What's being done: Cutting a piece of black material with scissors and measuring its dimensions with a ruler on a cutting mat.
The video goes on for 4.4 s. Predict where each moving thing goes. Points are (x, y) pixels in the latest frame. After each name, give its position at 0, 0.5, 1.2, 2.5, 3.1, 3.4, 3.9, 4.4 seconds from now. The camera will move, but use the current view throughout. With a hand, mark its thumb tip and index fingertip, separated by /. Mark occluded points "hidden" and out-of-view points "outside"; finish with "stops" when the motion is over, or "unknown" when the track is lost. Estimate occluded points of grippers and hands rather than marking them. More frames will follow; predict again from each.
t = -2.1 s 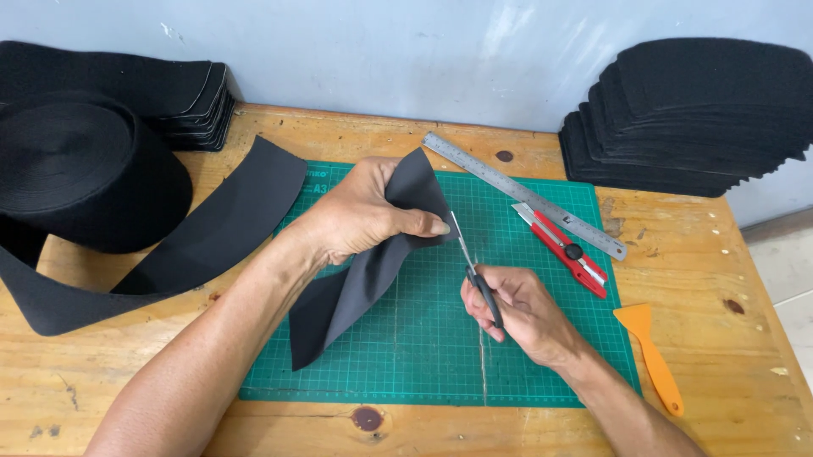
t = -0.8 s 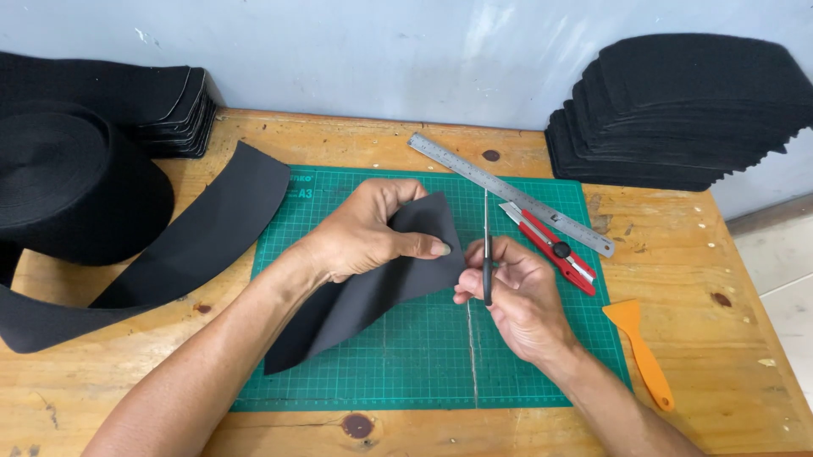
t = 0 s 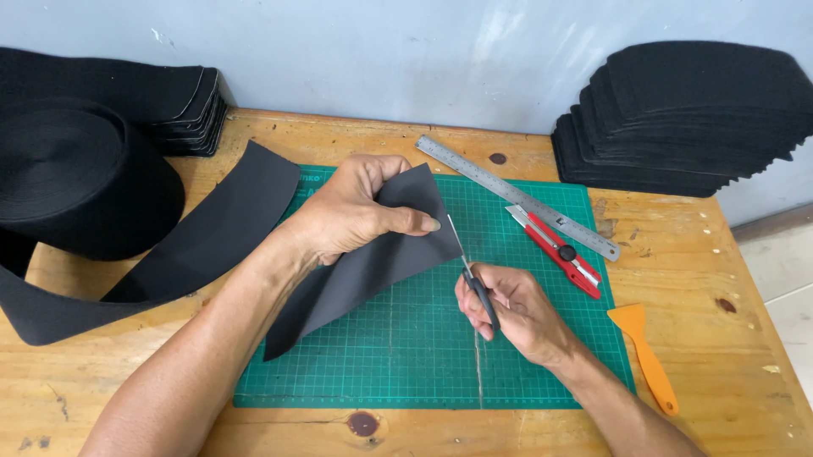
rectangular piece of black material: (363, 269) (364, 273) (370, 277) (373, 273) (376, 273) (380, 273) (376, 280) (377, 283)
left hand: (435, 225)/(422, 204) (436, 229)/(426, 209) (443, 239)/(433, 216) (436, 221)/(427, 209) (440, 222)/(432, 213) (432, 209)/(428, 215) (426, 218)/(424, 226) (428, 213)/(428, 227)

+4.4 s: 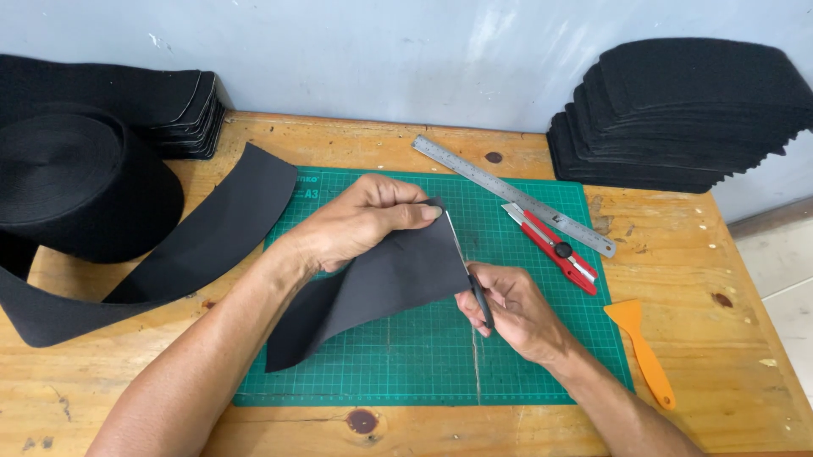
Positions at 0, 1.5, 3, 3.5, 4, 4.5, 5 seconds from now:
rectangular piece of black material: (373, 282) (387, 283) (384, 289) (349, 299) (350, 300) (405, 289) (428, 245)
black-handled scissors: (469, 274) (482, 293) (470, 266) (544, 221) (612, 201) (510, 232) (538, 211)
left hand: (424, 212)/(423, 226) (438, 215)/(440, 226) (438, 223)/(438, 236) (403, 251)/(410, 244) (387, 281)/(360, 249) (428, 264)/(419, 260) (372, 227)/(381, 219)
right hand: (454, 293)/(469, 314) (457, 294)/(469, 316) (458, 283)/(475, 311) (551, 241)/(520, 273) (627, 225)/(548, 227) (490, 260)/(516, 233) (519, 229)/(543, 215)

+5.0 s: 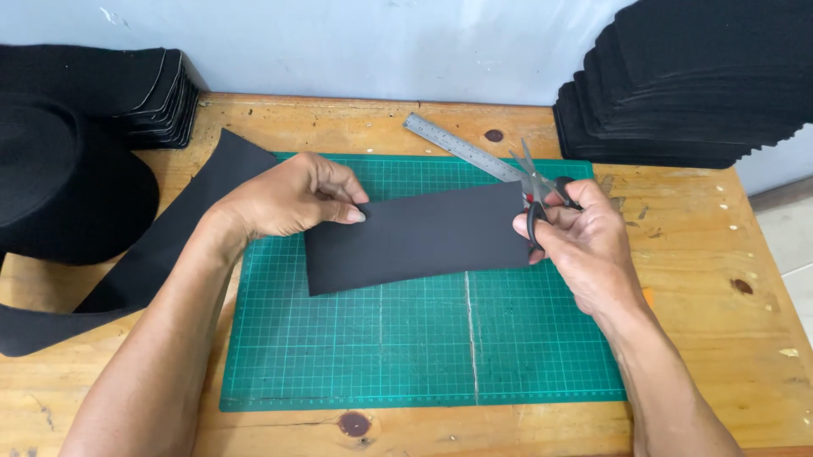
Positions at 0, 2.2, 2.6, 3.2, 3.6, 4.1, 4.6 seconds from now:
rectangular piece of black material: (419, 236) (425, 279) stops
black-handled scissors: (540, 194) (498, 235) (498, 235) (512, 225) (536, 234) stops
steel ruler: (506, 173) (506, 173) (506, 173) (506, 173) (507, 178) (498, 172) (466, 98)
red utility knife: (530, 198) (530, 198) (530, 198) (548, 222) (577, 245) stops
left hand: (357, 219)/(368, 210) (374, 254)/(382, 243) (374, 254)/(383, 242) (373, 256)/(382, 244) (375, 257)/(384, 244) (374, 256)/(383, 244) (373, 250)/(379, 240)
right hand: (518, 216)/(544, 199) (703, 327)/(698, 318) outside (567, 244)/(560, 228) (557, 200)/(560, 192) (507, 189)/(503, 164) (473, 111)/(476, 120)

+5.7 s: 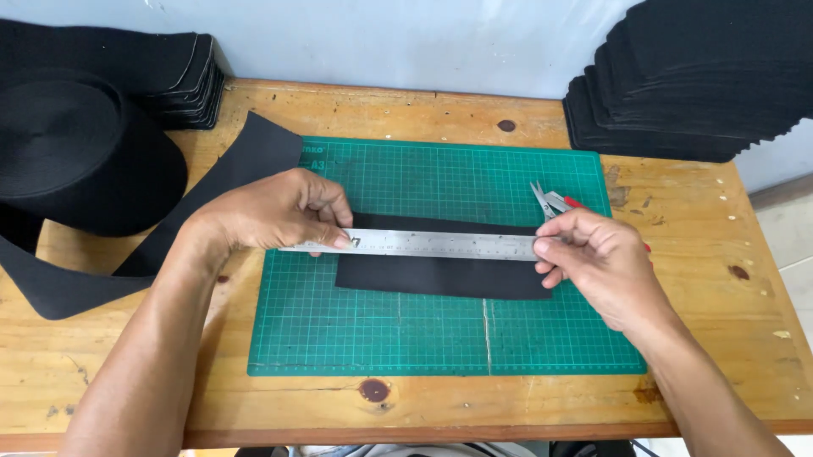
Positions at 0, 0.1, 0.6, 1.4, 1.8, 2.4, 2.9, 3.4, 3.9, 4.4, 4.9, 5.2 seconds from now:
steel ruler: (414, 244) (408, 251) (405, 262) (408, 276) (407, 277) (402, 284) (399, 287) (394, 288) (396, 288) (400, 285) (412, 286) (412, 285)
left hand: (346, 247)/(349, 234) (343, 252)/(345, 238) (332, 262)/(336, 264) (337, 278)/(344, 274) (335, 275)/(344, 273) (322, 282)/(338, 271) (317, 283)/(338, 274) (319, 289)/(337, 277) (316, 286)/(338, 277) (304, 273)/(325, 280) (324, 281)/(330, 294) (327, 285)/(327, 295)
right hand: (540, 243)/(538, 231) (531, 254)/(526, 243) (528, 260)/(517, 251) (530, 277)/(520, 271) (528, 281)/(521, 273) (527, 287)/(519, 276) (524, 288)/(514, 274) (530, 284)/(515, 277) (528, 290)/(514, 278) (524, 282)/(519, 274) (544, 274)/(529, 270) (545, 279)/(534, 273)

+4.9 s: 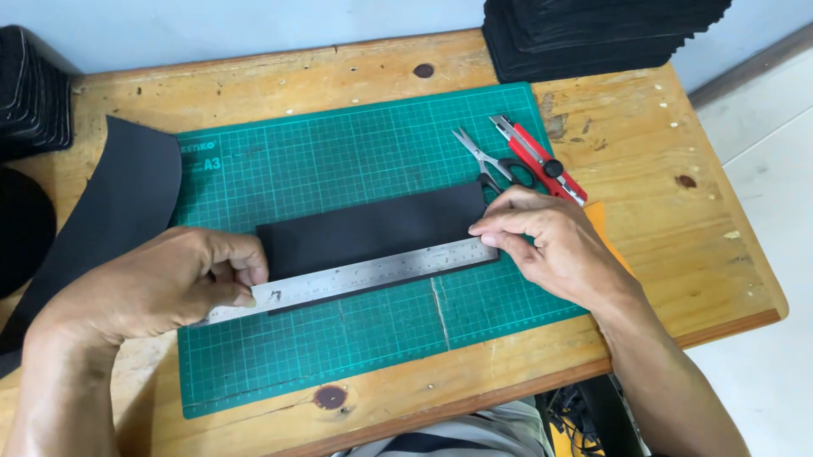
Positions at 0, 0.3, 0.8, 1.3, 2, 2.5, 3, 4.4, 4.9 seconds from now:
left hand: (247, 297)/(258, 309) (252, 300)/(255, 311) (249, 300)/(255, 312) (233, 299)/(233, 282) (239, 314)/(234, 276) (245, 313)/(239, 276) (246, 317)/(236, 281) (243, 303)/(230, 299) (245, 300)/(235, 299)
right hand: (487, 233)/(471, 233) (489, 239)/(477, 235) (487, 243)/(493, 233) (485, 242)/(477, 240) (487, 242)/(480, 237) (483, 249)/(474, 228) (483, 246)/(475, 231) (489, 236)/(475, 235) (495, 236)/(481, 236)

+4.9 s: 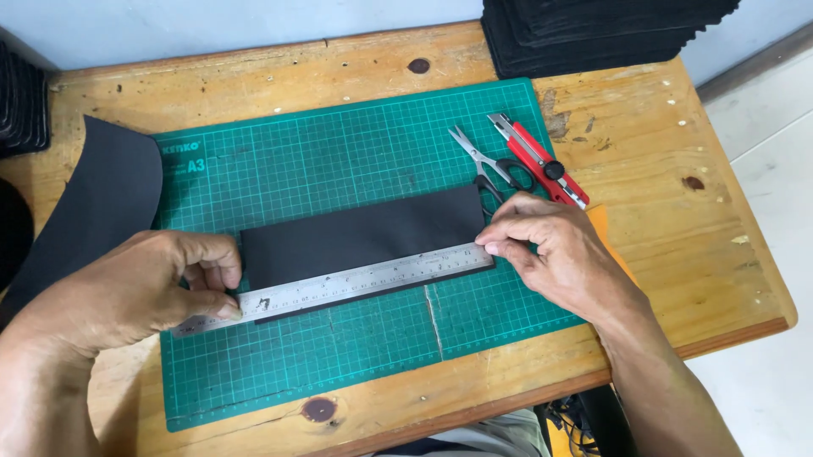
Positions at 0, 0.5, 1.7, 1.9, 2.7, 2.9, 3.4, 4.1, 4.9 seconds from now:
rectangular piece of black material: (368, 251) (368, 251) (368, 251) (368, 251) (368, 251) (368, 251) (368, 251) (359, 256) (426, 211)
steel ruler: (335, 288) (340, 288) (342, 287) (343, 283) (332, 216) (325, 218) (322, 213) (288, 190) (263, 123)
left hand: (231, 309)/(220, 308) (235, 308)/(228, 305) (235, 329)/(222, 310) (231, 317)/(197, 307) (231, 235)/(253, 226) (230, 236)/(246, 237) (227, 226)/(241, 228) (172, 214)/(185, 210) (156, 187)/(158, 179)
right hand: (492, 243)/(477, 243) (509, 238)/(482, 242) (480, 276)/(480, 254) (486, 266)/(498, 263) (468, 196)/(454, 189) (460, 196)/(447, 186) (470, 184)/(455, 176) (457, 227)/(445, 132) (468, 236)/(473, 245)

